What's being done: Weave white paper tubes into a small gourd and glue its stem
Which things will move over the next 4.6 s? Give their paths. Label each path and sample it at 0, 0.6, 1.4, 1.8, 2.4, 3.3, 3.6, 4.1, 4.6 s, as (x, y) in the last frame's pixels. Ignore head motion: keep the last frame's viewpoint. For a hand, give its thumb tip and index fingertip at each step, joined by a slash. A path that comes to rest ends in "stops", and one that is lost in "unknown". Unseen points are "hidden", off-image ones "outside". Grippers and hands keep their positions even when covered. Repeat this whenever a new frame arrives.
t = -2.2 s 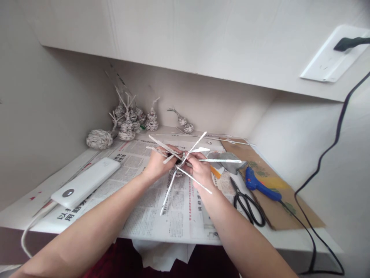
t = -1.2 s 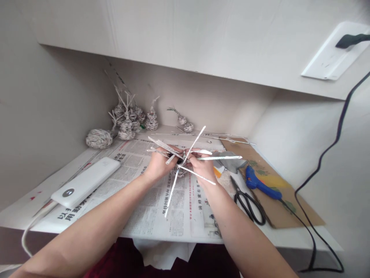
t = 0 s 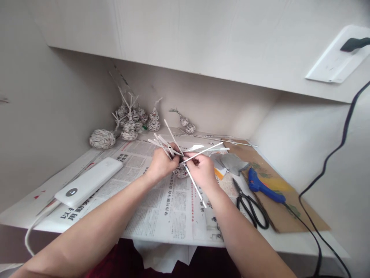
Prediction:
left hand: (176, 156)/(181, 155) (181, 155)/(182, 155) (180, 155)/(184, 155) (181, 156)/(184, 155) (182, 156)/(185, 155) (181, 156)/(184, 154) (183, 161)/(187, 153) (183, 154)/(182, 152) (185, 155)/(182, 154)
right hand: (186, 158)/(182, 155) (189, 155)/(190, 158) (188, 155)/(188, 154) (188, 157)/(187, 154) (186, 157)/(187, 155) (184, 157)/(183, 156) (188, 154)/(187, 156) stops

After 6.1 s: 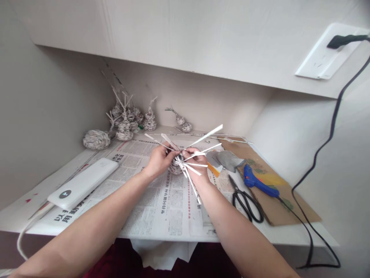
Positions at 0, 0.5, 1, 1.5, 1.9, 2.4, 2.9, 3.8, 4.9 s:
right hand: (181, 151)/(184, 152) (181, 158)/(180, 154) (181, 156)/(182, 154) (183, 154)/(185, 153) (183, 151)/(181, 150) (186, 153)/(184, 153) (187, 154)/(186, 153) (183, 154)/(184, 153) (182, 154)/(184, 154)

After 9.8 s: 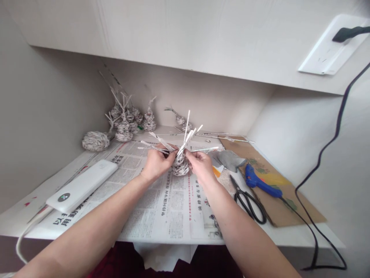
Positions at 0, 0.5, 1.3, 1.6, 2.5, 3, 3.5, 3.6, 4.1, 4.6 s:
left hand: (176, 151)/(178, 150) (176, 152)/(177, 153) (181, 153)/(179, 152) (181, 156)/(179, 153) stops
right hand: (185, 151)/(189, 158) (182, 157)/(180, 154) (182, 156)/(184, 156) (182, 160)/(181, 159) (186, 156)/(186, 155) (185, 155)/(186, 155) (185, 153)/(188, 156) (188, 150)/(190, 152) (195, 155)/(193, 146) (194, 152)/(190, 145)

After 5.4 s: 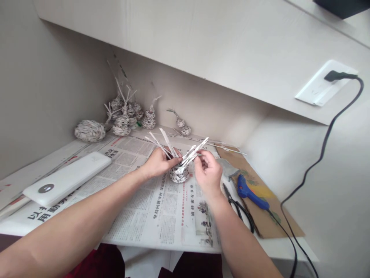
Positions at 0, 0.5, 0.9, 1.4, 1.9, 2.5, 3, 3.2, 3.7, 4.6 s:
right hand: (196, 157)/(195, 153) (193, 156)/(193, 154) (193, 157)/(192, 158) (189, 163)/(188, 160) (190, 167)/(185, 164) (186, 166)/(185, 165) (187, 167)/(181, 167) (187, 165)/(183, 166) (179, 172)/(176, 172) (177, 173)/(177, 173)

